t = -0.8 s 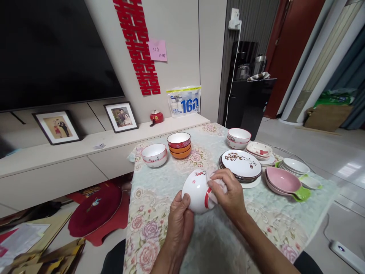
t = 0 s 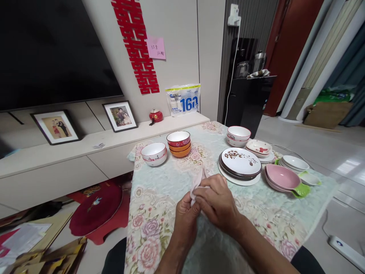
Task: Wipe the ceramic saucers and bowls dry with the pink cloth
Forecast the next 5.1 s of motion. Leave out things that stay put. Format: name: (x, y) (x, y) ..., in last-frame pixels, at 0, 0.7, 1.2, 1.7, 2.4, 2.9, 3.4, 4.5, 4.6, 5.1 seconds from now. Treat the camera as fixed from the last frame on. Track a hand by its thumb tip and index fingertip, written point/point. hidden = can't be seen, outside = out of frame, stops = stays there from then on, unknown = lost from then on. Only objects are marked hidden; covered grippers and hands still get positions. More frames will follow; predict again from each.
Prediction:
white bowl with red rim and flower pattern: (199, 193) (212, 198) (210, 202) (208, 201) (198, 197) (208, 195) (209, 201) (197, 189) (192, 193) (198, 187)
pink cloth: (198, 183) (227, 181) (219, 178) (213, 181) (201, 184) (227, 180) (224, 182) (207, 189) (197, 183) (214, 185)
left hand: (203, 201)/(202, 196) (195, 199)/(201, 191) (204, 207)/(201, 207) (205, 207)/(203, 205) (200, 200)/(198, 192) (194, 199)/(198, 184) (202, 208)/(203, 200) (198, 196)/(197, 188) (197, 196)/(195, 188) (193, 194)/(194, 184)
right hand: (199, 196)/(194, 194) (221, 166)/(215, 171) (218, 171)/(214, 174) (214, 178)/(207, 175) (202, 191)/(194, 178) (222, 168)/(215, 171) (221, 170)/(214, 176) (208, 185)/(203, 171) (199, 197)/(192, 180) (216, 175)/(211, 166)

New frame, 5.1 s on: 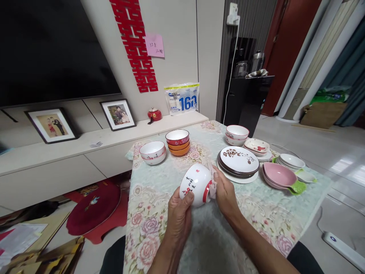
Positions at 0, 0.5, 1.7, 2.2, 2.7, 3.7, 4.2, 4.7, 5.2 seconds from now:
white bowl with red rim and flower pattern: (197, 185) (193, 186) (196, 191) (203, 191) (201, 185) (201, 187) (195, 185) (193, 182) (192, 182)
pink cloth: (213, 183) (206, 184) (205, 202) (227, 191) (227, 188) (215, 193) (195, 204) (194, 211) (196, 207)
left hand: (192, 191)/(193, 182) (188, 187)/(189, 180) (199, 195)/(200, 185) (186, 190)/(190, 178) (183, 182)/(188, 175) (197, 189)/(190, 175) (187, 186)/(180, 176) stops
right hand: (215, 173)/(210, 164) (205, 183)/(202, 174) (202, 189)/(196, 178) (218, 167)/(211, 171) (216, 172)/(214, 175) (214, 175)/(208, 166) (200, 212)/(183, 205) (193, 204)/(187, 204) (196, 204)/(188, 202)

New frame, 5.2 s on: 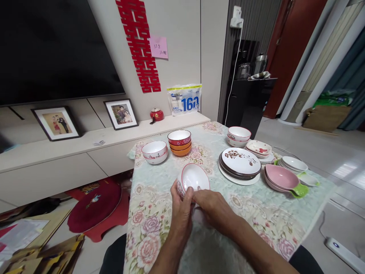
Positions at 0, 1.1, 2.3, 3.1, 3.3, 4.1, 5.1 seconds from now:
white bowl with red rim and flower pattern: (194, 182) (194, 183) (194, 183) (194, 183) (196, 186) (207, 190) (202, 198)
pink cloth: (197, 207) (198, 197) (196, 206) (192, 215) (209, 228) (212, 232) (210, 209)
left hand: (190, 186)/(182, 178) (193, 186)/(183, 177) (194, 186)/(181, 177) (184, 186)/(183, 177) (186, 185)/(186, 177) (197, 190)/(197, 181) (209, 197)/(203, 184)
right hand: (198, 204)/(189, 202) (199, 203)/(190, 201) (197, 204)/(190, 203) (192, 217)/(184, 204) (204, 205)/(195, 206) (207, 202)/(200, 204) (206, 192)/(195, 187)

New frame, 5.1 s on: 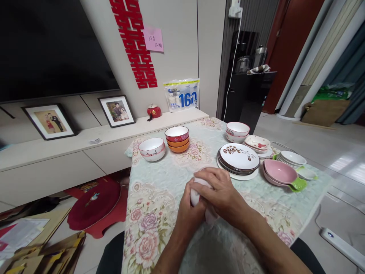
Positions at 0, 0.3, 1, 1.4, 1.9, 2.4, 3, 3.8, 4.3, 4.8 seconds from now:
white bowl with red rim and flower pattern: (200, 194) (206, 194) (200, 192) (199, 192) (203, 192) (198, 192) (199, 193) (198, 189) (197, 186) (199, 189)
pink cloth: (208, 205) (213, 189) (210, 192) (208, 193) (215, 192) (206, 195) (209, 181) (206, 192) (216, 178) (197, 188)
left hand: (207, 193)/(201, 180) (208, 199)/(199, 177) (206, 197)/(193, 175) (196, 192)/(182, 175) (206, 196)/(189, 174) (192, 191)/(180, 176) (204, 196)/(191, 174) (193, 185)/(188, 176) (183, 181)/(190, 178) (190, 183)/(193, 177)
right hand: (204, 189)/(192, 184) (213, 173)/(207, 170) (214, 182)/(205, 170) (210, 176)/(206, 170) (216, 180)/(208, 168) (206, 178)/(203, 175) (213, 183)/(204, 171) (206, 179)/(207, 181) (224, 172)/(219, 159) (201, 188)/(193, 182)

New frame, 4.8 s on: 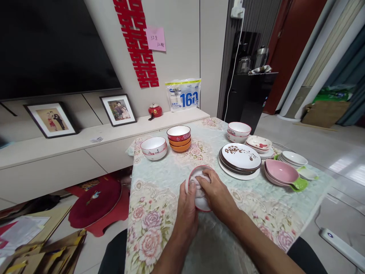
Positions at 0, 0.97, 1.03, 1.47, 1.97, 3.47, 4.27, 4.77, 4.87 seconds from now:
white bowl with red rim and flower pattern: (201, 187) (198, 179) (197, 180) (196, 183) (189, 178) (213, 140) stops
pink cloth: (200, 186) (204, 188) (204, 188) (205, 189) hidden (206, 206) stops
red bowl with white inside: (179, 133) (179, 133) (179, 133) (179, 133) (179, 133) (179, 133) (179, 130) (192, 162) (193, 169)
left hand: (193, 181)/(196, 176) (192, 184)/(183, 174) stops
right hand: (204, 187)/(195, 180) (197, 199)/(192, 199) (194, 199)/(191, 200) (211, 190)/(206, 194) (205, 194)/(201, 189) (211, 144)/(212, 144) (183, 136)/(184, 139) (200, 176)/(196, 179) (202, 186)/(196, 188)

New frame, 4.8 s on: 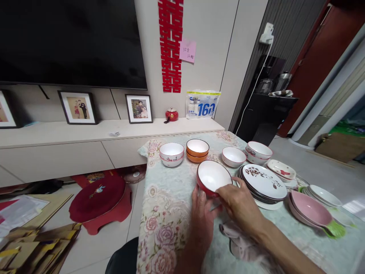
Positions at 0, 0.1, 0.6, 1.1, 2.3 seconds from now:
pink cloth: (242, 242) (242, 242) (243, 240) (243, 204) (221, 218)
red bowl with white inside: (214, 179) (214, 186) (212, 190) (227, 203) hidden
left hand: (203, 191)/(199, 184) (207, 193)/(202, 183) (206, 193)/(201, 185) (226, 206)/(214, 186) unknown
right hand: (224, 196)/(218, 199) (225, 208)/(218, 209) (255, 242)/(236, 233) (248, 201)/(238, 194) (220, 227)/(210, 211)

